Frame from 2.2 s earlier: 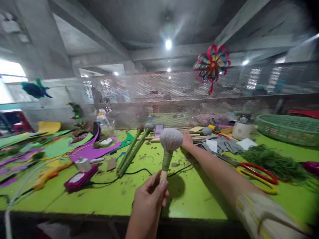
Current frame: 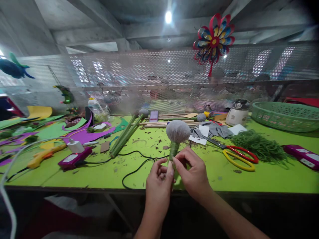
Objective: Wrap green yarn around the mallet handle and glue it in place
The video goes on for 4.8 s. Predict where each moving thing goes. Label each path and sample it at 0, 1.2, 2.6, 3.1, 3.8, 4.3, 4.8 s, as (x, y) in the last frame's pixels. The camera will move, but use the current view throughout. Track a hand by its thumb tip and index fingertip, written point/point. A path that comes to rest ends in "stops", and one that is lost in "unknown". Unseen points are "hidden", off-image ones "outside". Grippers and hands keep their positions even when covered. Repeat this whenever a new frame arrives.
wooden mallet with gray cloth head and green yarn wrap: (172, 155) (174, 161) (175, 163) (172, 162) (160, 155) (155, 147) (152, 147)
left hand: (174, 166)/(169, 160) (175, 172)/(177, 169) (176, 170)/(179, 176) (172, 164)/(175, 176) (160, 157)/(165, 167) (157, 149)/(159, 159) (150, 150)/(156, 158)
right hand: (176, 159)/(177, 166) (180, 165)/(180, 170) (179, 167)/(181, 170) (176, 166)/(177, 170) (189, 147)/(190, 151) (175, 123)/(175, 121) (171, 122)/(173, 120)

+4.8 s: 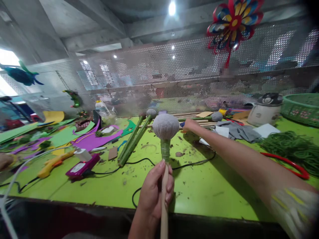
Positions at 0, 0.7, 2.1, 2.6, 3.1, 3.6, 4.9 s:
wooden mallet with gray cloth head and green yarn wrap: (165, 157) (170, 153) (175, 157) (176, 158) (176, 158) (176, 158) (179, 159)
blue hot glue gun: (183, 124) (238, 151) (207, 174) (207, 174) (207, 177) (208, 176) (207, 172)
left hand: (164, 162)/(172, 172) (173, 164)/(172, 174) (172, 167)/(173, 174) (174, 174)/(177, 176) (175, 173)/(174, 176) (178, 171)/(174, 176) (179, 169)/(177, 176)
right hand: (183, 123)/(184, 121) (231, 155)/(222, 155) (210, 180)/(201, 170) (210, 178)/(204, 171) (211, 177)/(204, 172) (212, 178)/(206, 172) (208, 171)/(207, 173)

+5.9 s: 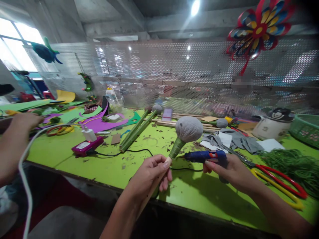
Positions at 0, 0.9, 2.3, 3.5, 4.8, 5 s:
wooden mallet with gray cloth head and green yarn wrap: (174, 152) (160, 151) (177, 158) (181, 165) (197, 202) (205, 197)
left hand: (171, 161)/(171, 169) (160, 160)/(160, 167) (182, 170)/(178, 176) (179, 178)/(181, 183) (201, 218)/(202, 214) (212, 211)/(208, 205)
right hand: (206, 163)/(206, 171) (182, 125)/(183, 122) (180, 166)/(184, 170) (194, 172)/(196, 171) outside unknown

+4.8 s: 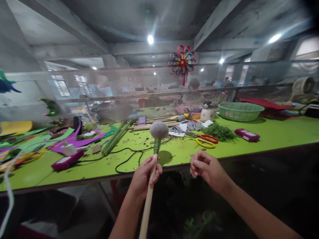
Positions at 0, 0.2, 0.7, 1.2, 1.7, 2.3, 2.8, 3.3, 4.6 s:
wooden mallet with gray cloth head and green yarn wrap: (156, 154) (160, 151) (155, 144) (156, 144) (155, 144) (145, 134) (141, 132) (141, 132) (148, 131)
left hand: (157, 159)/(160, 160) (163, 155)/(163, 156) (159, 146)/(158, 147) (160, 147)/(159, 147) (159, 147)/(157, 148) (147, 137)/(148, 137) (143, 135)/(144, 135) (142, 135)/(144, 136) (150, 135)/(149, 137)
right hand: (193, 161)/(197, 165) (203, 170)/(205, 172) (225, 176)/(222, 180) (227, 172)/(225, 177) (210, 160)/(215, 164) (171, 132)/(172, 135) (153, 127)/(154, 125) (156, 122)/(157, 121) (164, 137)/(164, 138)

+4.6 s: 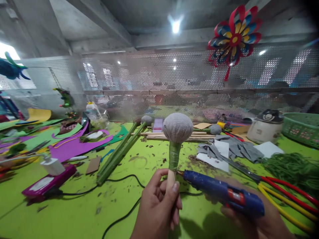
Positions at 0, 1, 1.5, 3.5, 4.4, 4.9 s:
wooden mallet with gray cloth head and green yarn wrap: (173, 163) (173, 165) (174, 165) (176, 167) (166, 164) (161, 164)
blue hot glue gun: (222, 193) (225, 196) (223, 199) (227, 205) (219, 169) (181, 138)
left hand: (180, 180)/(175, 175) (181, 182)/(175, 177) (181, 182)/(176, 179) (184, 187)/(177, 184) (172, 181)/(169, 185) (166, 181)/(164, 183)
right hand: (218, 204)/(212, 196) (222, 207)/(218, 189) (220, 207)/(213, 198) (216, 208)/(215, 209) (214, 176)/(216, 179) (181, 138)/(183, 134)

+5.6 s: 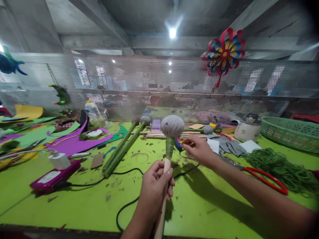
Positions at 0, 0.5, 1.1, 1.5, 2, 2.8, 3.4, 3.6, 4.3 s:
wooden mallet with gray cloth head and green yarn wrap: (168, 155) (180, 157) (182, 158) (181, 158) (182, 158) (183, 159) (186, 159) stops
left hand: (175, 168)/(171, 171) (188, 172)/(184, 173) (190, 174)/(186, 173) (189, 174)/(185, 174) (190, 174)/(187, 174) (191, 174)/(186, 173) (188, 176)/(190, 177) (186, 175)/(190, 176) (185, 174)/(190, 176)
right hand: (182, 144)/(182, 146) (191, 165)/(190, 166) (190, 164)/(191, 170) (192, 162)/(190, 165) (190, 166)/(190, 171) stops

